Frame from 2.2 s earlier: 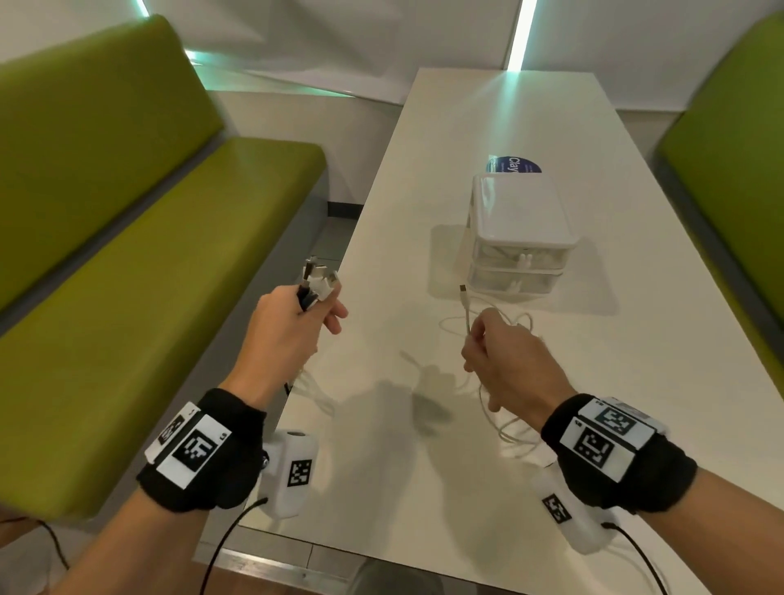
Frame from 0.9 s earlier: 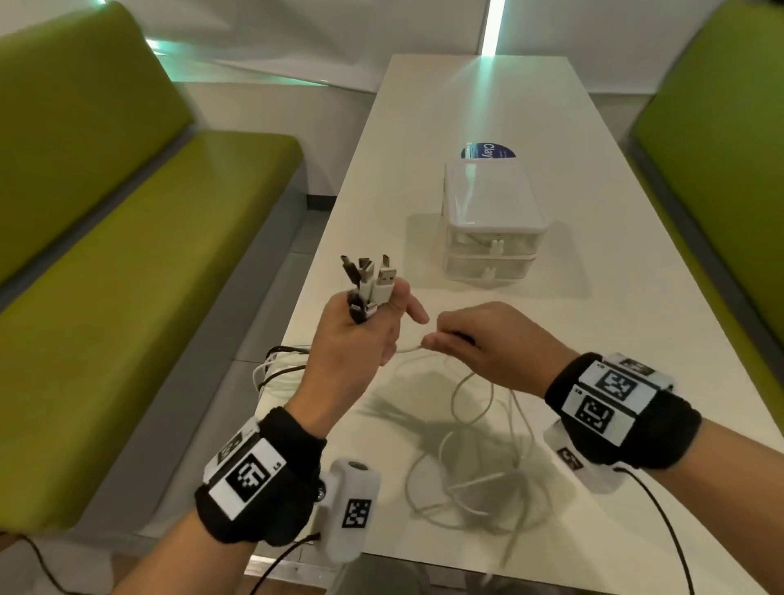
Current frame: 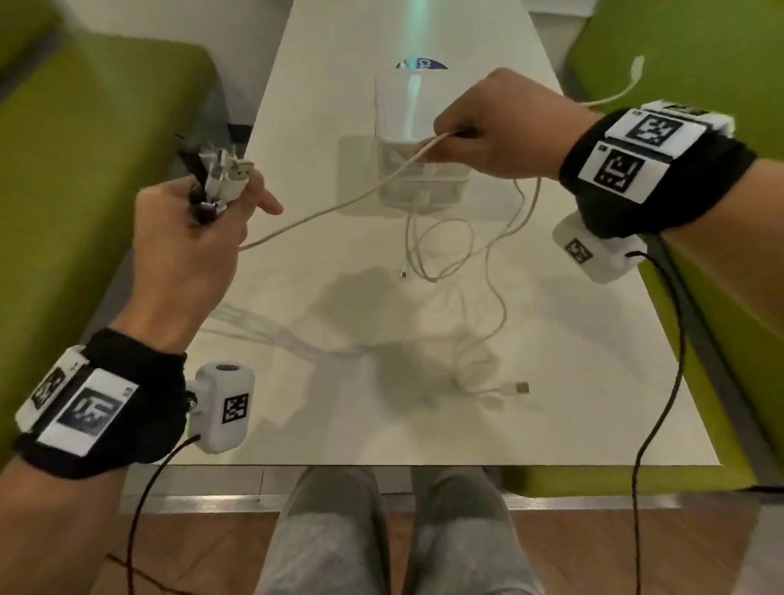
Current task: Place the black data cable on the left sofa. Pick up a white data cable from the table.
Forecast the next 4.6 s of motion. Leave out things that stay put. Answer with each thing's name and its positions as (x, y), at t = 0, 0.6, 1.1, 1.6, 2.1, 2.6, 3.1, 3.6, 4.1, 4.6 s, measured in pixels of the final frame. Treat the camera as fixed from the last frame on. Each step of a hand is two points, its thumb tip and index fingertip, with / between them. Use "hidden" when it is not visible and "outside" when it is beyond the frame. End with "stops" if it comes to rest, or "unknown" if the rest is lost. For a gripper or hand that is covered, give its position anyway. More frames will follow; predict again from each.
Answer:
bundle of black and white data cables: (217, 182) (154, 192) (187, 153) (281, 166) (288, 171) (292, 177) (162, 163) outside outside outside
white data cable: (429, 147) (386, 212) (404, 50) (436, 93) (408, 81) (340, 216) (261, 200) (198, 188) (178, 153) (58, 141)
white data cable: (456, 260) (408, 240) (404, 232) (396, 249) (407, 254) (424, 293) (376, 282) (382, 292) (419, 326) (419, 326)
left hand: (254, 164)/(278, 199) (192, 184)/(207, 215) (234, 142)/(245, 148) (325, 166)/(307, 179) (309, 160)/(322, 134) (294, 184)/(313, 185) (185, 162)/(210, 178) (14, 137)/(39, 143) (23, 161)/(43, 163) outside
right hand: (412, 149)/(479, 151) (429, 192)/(479, 208) (414, 119)/(433, 176) (399, 181)/(404, 199) (372, 170)/(389, 173) (356, 226)/(372, 243) (365, 236)/(403, 251) (388, 244)/(424, 262) (365, 184)/(386, 231) (322, 280)/(310, 246)

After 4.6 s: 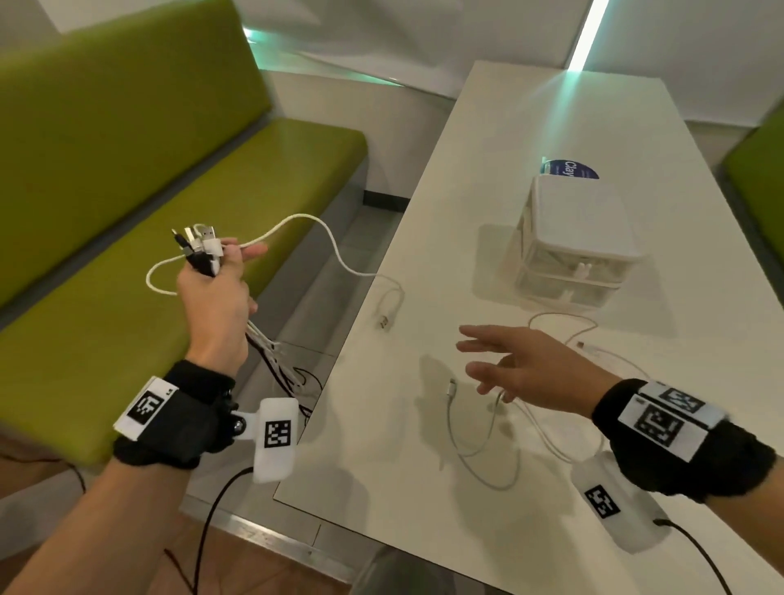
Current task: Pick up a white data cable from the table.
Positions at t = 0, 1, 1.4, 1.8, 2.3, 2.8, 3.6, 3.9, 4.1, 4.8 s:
bundle of black and white data cables: (202, 252) (286, 261) (375, 289) (424, 309) (411, 308) (324, 264) (144, 177) (150, 148) (149, 139) (153, 143)
white data cable: (545, 436) (574, 378) (578, 370) (593, 373) (594, 375) (478, 361) (275, 209) (175, 205) (203, 150) hidden
left hand: (229, 244)/(235, 246) (300, 257)/(319, 266) (395, 279)/(402, 329) (463, 296)/(472, 314) (445, 298)/(460, 322) (360, 253)/(388, 289) (170, 155)/(209, 190) (167, 126)/(208, 169) (172, 120)/(208, 162) (131, 69)/(173, 109)
right hand: (465, 365)/(455, 328) (460, 429)/(477, 424) (459, 374)/(464, 370) (457, 358)/(459, 352) (449, 359)/(443, 341) (469, 361)/(502, 382) (310, 296)/(273, 228) (247, 267)/(230, 212) (172, 264)/(191, 230) (149, 245)/(151, 215)

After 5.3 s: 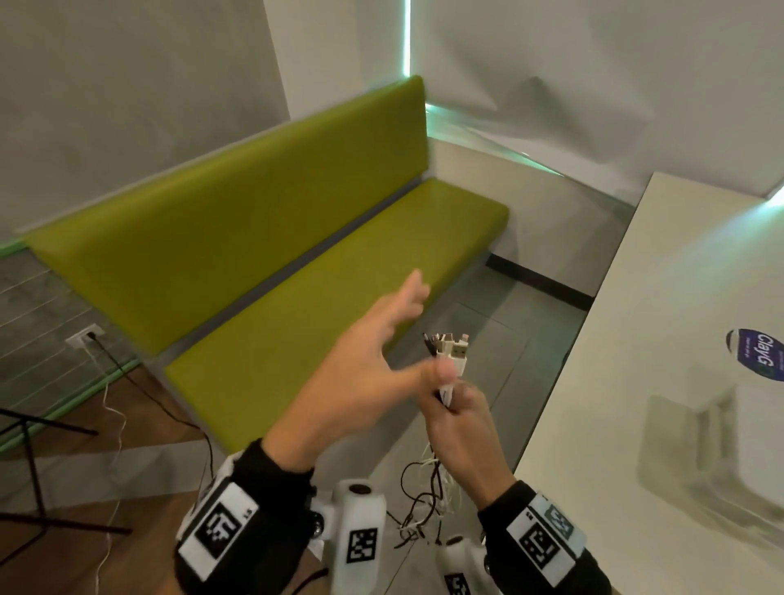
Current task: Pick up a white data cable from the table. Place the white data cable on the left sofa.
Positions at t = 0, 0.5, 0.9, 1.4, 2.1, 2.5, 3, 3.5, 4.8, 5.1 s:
bundle of black and white data cables: (447, 362) (448, 484) (476, 385) (466, 389) (466, 400) (461, 412) (470, 421) (478, 411) (433, 504) (510, 384)
left hand: (465, 363)/(438, 274) (531, 352)/(508, 381) (486, 314)/(497, 316) (485, 413)/(487, 372) (478, 419)/(471, 398) (480, 445)/(489, 397) (496, 444)/(514, 403) (513, 432)/(520, 396) (526, 419)/(492, 430) (468, 358)/(474, 309)
right hand: (415, 374)/(422, 416) (422, 378)/(412, 375) (423, 380)/(438, 421) (429, 405)/(427, 408) (423, 418)/(441, 434) (430, 430)/(421, 467) (410, 447)/(417, 489) (424, 442)/(446, 498) (430, 427)/(445, 462) (455, 379)/(478, 411)

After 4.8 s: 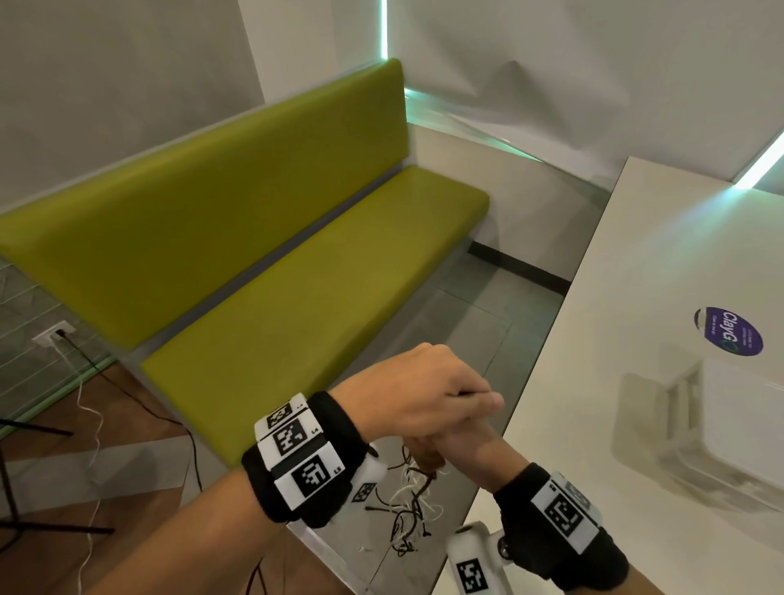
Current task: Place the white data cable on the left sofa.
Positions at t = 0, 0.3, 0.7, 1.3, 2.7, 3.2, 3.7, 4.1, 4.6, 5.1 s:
bundle of black and white data cables: (414, 485) (488, 364) (528, 372) (562, 370) (580, 349) (542, 337) (545, 309) (535, 315) (524, 318) (521, 313)
left hand: (504, 397)/(471, 410) (445, 339)/(452, 292) (504, 446)/(490, 446) (437, 417)/(417, 438) (554, 433)/(542, 439) (477, 433)/(485, 398) (440, 423)/(439, 410) (432, 408)/(425, 415) (440, 447)/(420, 405) (407, 419)/(409, 420)
right hand: (411, 410)/(425, 443) (434, 361)/(457, 392) (474, 357)/(515, 403) (510, 350)/(552, 392) (520, 333)/(564, 382) (486, 325)/(532, 363) (485, 304)/(538, 345) (477, 311)/(529, 353) (470, 310)/(524, 355) (469, 304)/(521, 349)

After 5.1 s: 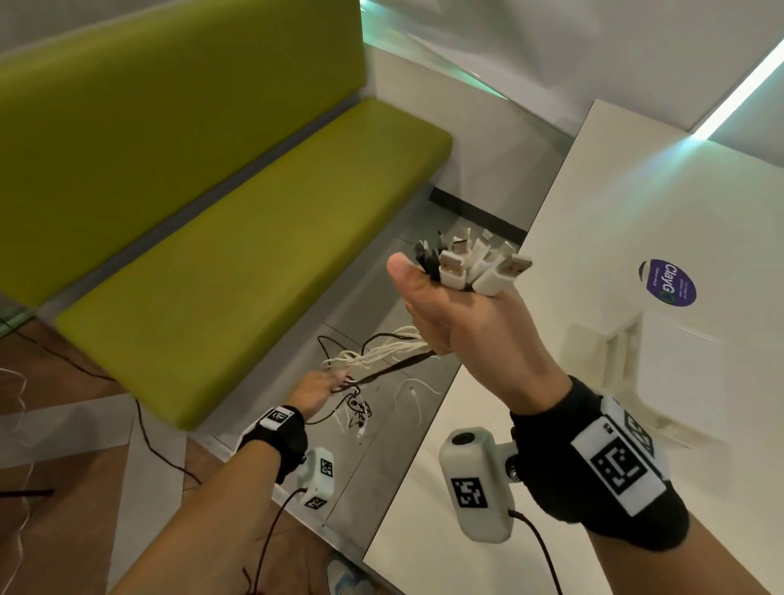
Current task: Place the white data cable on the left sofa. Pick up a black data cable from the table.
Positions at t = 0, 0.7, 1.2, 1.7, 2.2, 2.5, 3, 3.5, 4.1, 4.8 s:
bundle of black and white data cables: (469, 265) (489, 246) (519, 233) (520, 200) (480, 222) (540, 187) (491, 201) (481, 206) (433, 236) (453, 231)
left hand: (352, 376)/(355, 376) (321, 378)/(330, 362) (298, 378)/(310, 364) (317, 393)/(329, 372) (323, 406)/(316, 410) (315, 420)/(315, 373) (301, 410)/(295, 378) (292, 369)/(312, 365) (290, 351)/(288, 361) (244, 350)/(268, 334)
right hand: (394, 255)/(454, 311) (415, 233)/(456, 293) (446, 213)/(484, 279) (443, 195)/(494, 255) (418, 216)/(463, 268) (460, 176)/(507, 239) (420, 192)/(461, 246) (420, 201)/(454, 265) (386, 231)/(411, 274) (428, 231)/(442, 265)

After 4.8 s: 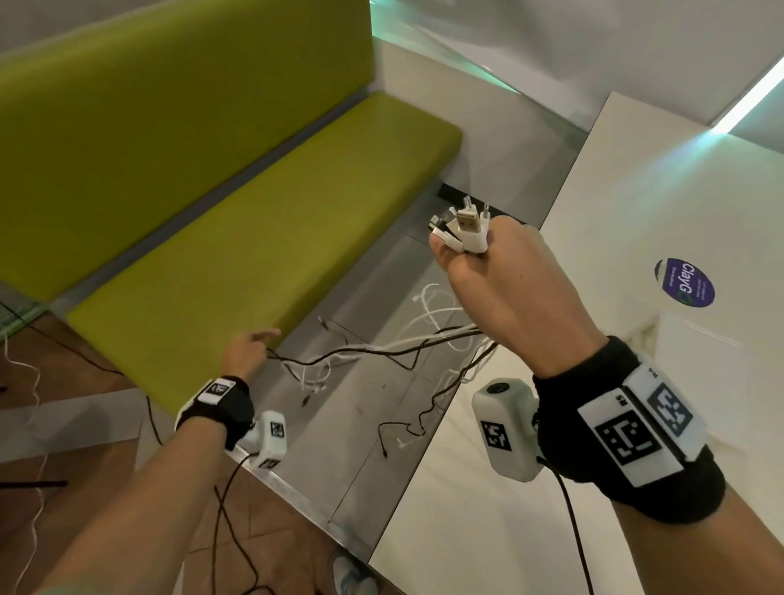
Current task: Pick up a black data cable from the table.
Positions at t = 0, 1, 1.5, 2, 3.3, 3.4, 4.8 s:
bundle of black and white data cables: (463, 229) (479, 220) (465, 230) (458, 231) (508, 211) (478, 229) (511, 189)
left hand: (250, 348)/(275, 332) (277, 435)/(272, 418) (287, 398)/(296, 402) (284, 370)/(298, 363) (440, 346)/(440, 339) (432, 352)/(427, 371) (428, 390)/(429, 402)
right hand: (438, 231)/(452, 266) (472, 229)/(494, 264) (464, 237)/(489, 272) (457, 236)/(485, 273) (408, 179)/(432, 253) (384, 211)/(406, 259) (391, 168)/(443, 231)

